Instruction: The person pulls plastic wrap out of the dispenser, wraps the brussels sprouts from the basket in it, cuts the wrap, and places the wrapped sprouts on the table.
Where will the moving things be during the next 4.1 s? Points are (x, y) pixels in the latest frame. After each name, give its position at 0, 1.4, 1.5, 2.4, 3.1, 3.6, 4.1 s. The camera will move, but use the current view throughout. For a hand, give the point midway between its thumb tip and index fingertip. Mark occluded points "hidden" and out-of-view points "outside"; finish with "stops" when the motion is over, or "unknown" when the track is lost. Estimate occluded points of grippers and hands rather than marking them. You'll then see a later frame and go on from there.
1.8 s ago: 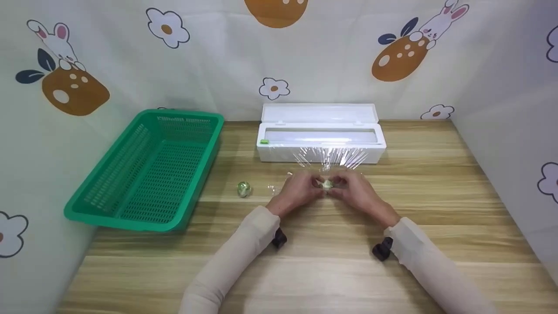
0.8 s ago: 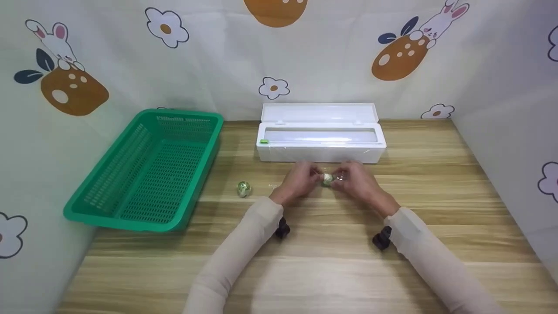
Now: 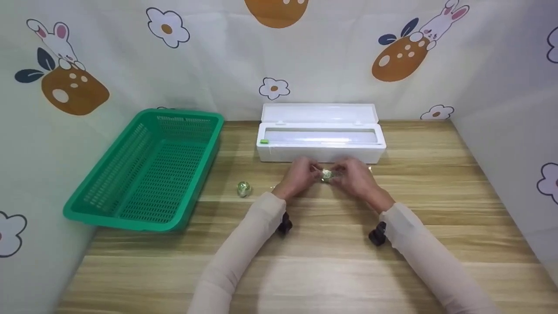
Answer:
sheet of clear plastic wrap: (326, 169) (325, 165) (325, 165) (306, 171) stops
left hand: (317, 176) (320, 168) (320, 168) (289, 158) (266, 141) stops
right hand: (327, 179) (324, 173) (324, 172) (328, 167) (305, 148) (283, 146) (268, 143)

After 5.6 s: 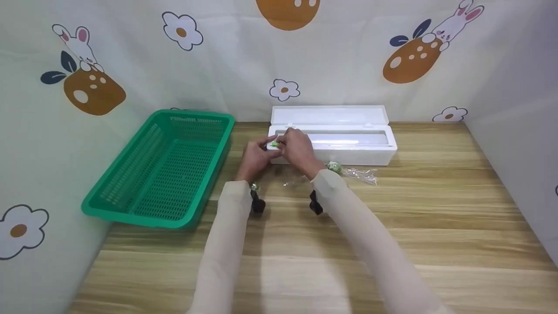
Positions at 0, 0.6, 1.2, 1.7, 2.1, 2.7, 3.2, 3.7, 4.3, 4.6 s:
green slide cutter: (276, 144) (278, 145) (314, 145) (349, 145) (383, 145) (393, 146) (392, 145) hidden hidden hidden
right hand: (275, 148) (279, 150) (315, 147) (351, 149) (385, 147) (394, 148) (392, 147) (380, 153) stops

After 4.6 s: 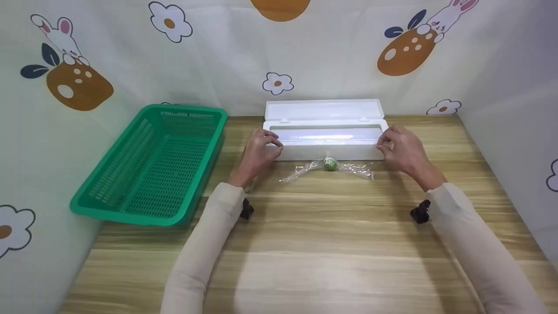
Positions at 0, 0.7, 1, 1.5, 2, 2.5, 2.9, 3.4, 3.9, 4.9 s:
sheet of clear plastic wrap: (330, 163) (329, 160) (329, 158) (334, 166) (331, 176) (336, 176) stops
left hand: (276, 149) (280, 153) (278, 154) (277, 158) (279, 177) (279, 191) (283, 183) (316, 166) (323, 173) (325, 171)
right hand: (377, 149) (374, 151) (374, 151) (378, 156) (378, 173) (378, 183) (382, 171) (349, 163) (331, 171) (331, 177)

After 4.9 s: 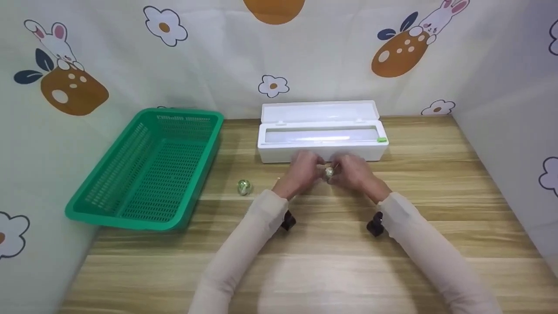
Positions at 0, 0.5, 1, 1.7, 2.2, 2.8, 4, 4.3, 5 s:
brussels sprout: (329, 173) (329, 169) (329, 178) (322, 181) stops
sheet of clear plastic wrap: (329, 173) (318, 169) (324, 176) (316, 178) (315, 173) (318, 172) (318, 173) (316, 174) (320, 174)
left hand: (321, 173) (323, 184) (325, 180) (318, 178) (319, 179) (320, 183) stops
right hand: (328, 178) (327, 179) (325, 187) (327, 191) (320, 189) (323, 181) (323, 182) (323, 183) (323, 178)

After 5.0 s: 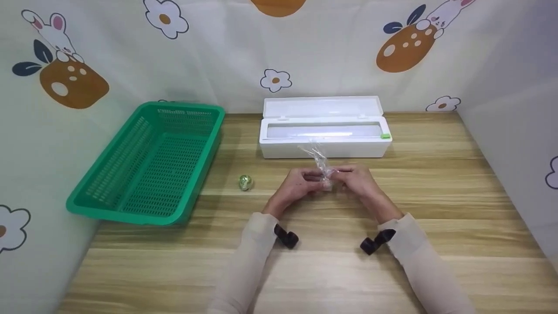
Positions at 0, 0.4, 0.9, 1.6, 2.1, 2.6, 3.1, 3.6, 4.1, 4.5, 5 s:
brussels sprout: (325, 181) (324, 181) (323, 181) (320, 184) (315, 181) (317, 179) (313, 177) (316, 177) (314, 179) (318, 179) (319, 179)
sheet of clear plastic wrap: (323, 170) (319, 170) (320, 171) (314, 176) (314, 182) (317, 179) (313, 176) (317, 177) (315, 178) (318, 178) (320, 178)
left hand: (324, 182) (321, 182) (321, 182) (313, 176) (314, 177) (313, 173) (310, 169) (312, 171) (313, 173) (316, 174) (318, 177)
right hand: (325, 175) (322, 175) (324, 178) (321, 181) (315, 179) (316, 179) (320, 179) (321, 183) (318, 183) (318, 185) (319, 187)

